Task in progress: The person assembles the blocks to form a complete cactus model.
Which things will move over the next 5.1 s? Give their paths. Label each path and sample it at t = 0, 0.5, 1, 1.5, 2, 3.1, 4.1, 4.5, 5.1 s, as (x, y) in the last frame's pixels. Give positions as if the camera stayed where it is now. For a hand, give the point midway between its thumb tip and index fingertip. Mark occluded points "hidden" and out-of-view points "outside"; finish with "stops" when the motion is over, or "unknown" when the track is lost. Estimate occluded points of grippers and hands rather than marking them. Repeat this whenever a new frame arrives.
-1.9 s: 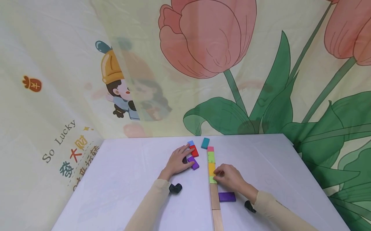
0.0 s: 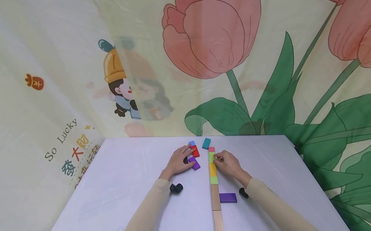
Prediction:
teal rectangular block: (206, 143) (206, 143) (206, 143) (206, 144) (205, 143) (235, 183) (234, 185) stops
right hand: (213, 160) (213, 155) (210, 141) (206, 142) (204, 138) (232, 178) (231, 180) (230, 180) (229, 191)

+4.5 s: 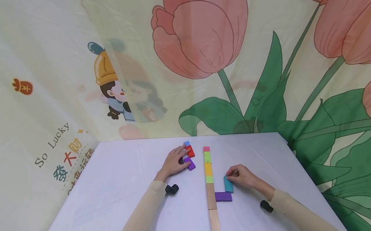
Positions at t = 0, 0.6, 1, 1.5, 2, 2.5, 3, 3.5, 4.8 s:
right hand: (225, 179) (224, 190) (224, 190) (224, 188) (224, 189) (224, 189) (223, 189) (223, 189) (188, 162)

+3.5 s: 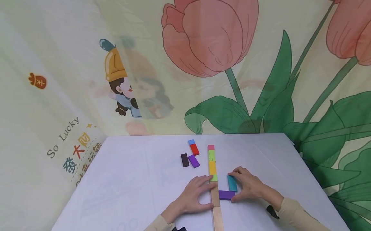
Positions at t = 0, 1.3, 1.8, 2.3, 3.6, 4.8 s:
purple rectangular block: (194, 161) (193, 161) (194, 161) (203, 154) (230, 169) (230, 169)
right hand: (227, 187) (193, 160) (193, 161) (203, 151) (229, 165) (230, 166)

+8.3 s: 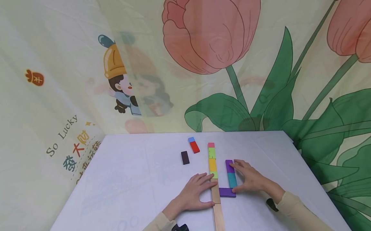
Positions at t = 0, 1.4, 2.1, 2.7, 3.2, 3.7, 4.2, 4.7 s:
dark brown rectangular block: (185, 157) (185, 157) (185, 158) (197, 175) (201, 178) stops
left hand: (216, 194) (185, 155) (182, 158) (193, 176) (199, 179) (200, 180) (206, 169) (210, 162)

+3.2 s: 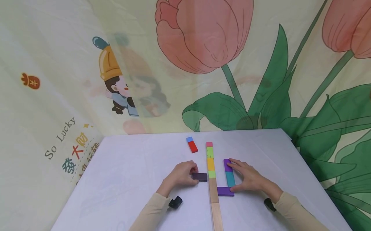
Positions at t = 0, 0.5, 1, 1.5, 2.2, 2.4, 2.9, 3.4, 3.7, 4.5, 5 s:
left hand: (197, 179) (198, 179) (204, 169) (208, 161) (211, 161) (210, 158) (210, 151) (210, 151) (210, 150) (192, 145) (192, 146)

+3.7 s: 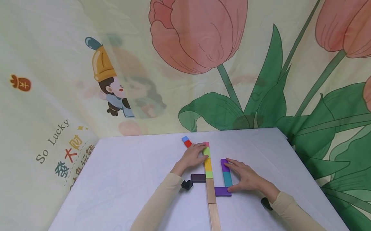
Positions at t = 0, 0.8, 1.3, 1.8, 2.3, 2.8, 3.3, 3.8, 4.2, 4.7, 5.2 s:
red rectangular block: (188, 144) (189, 145) (191, 149) (191, 164) (190, 167) stops
left hand: (207, 151) (188, 145) (189, 146) (190, 158) (191, 162) (193, 164) (195, 172) (195, 173) (186, 149) (183, 138) (184, 141)

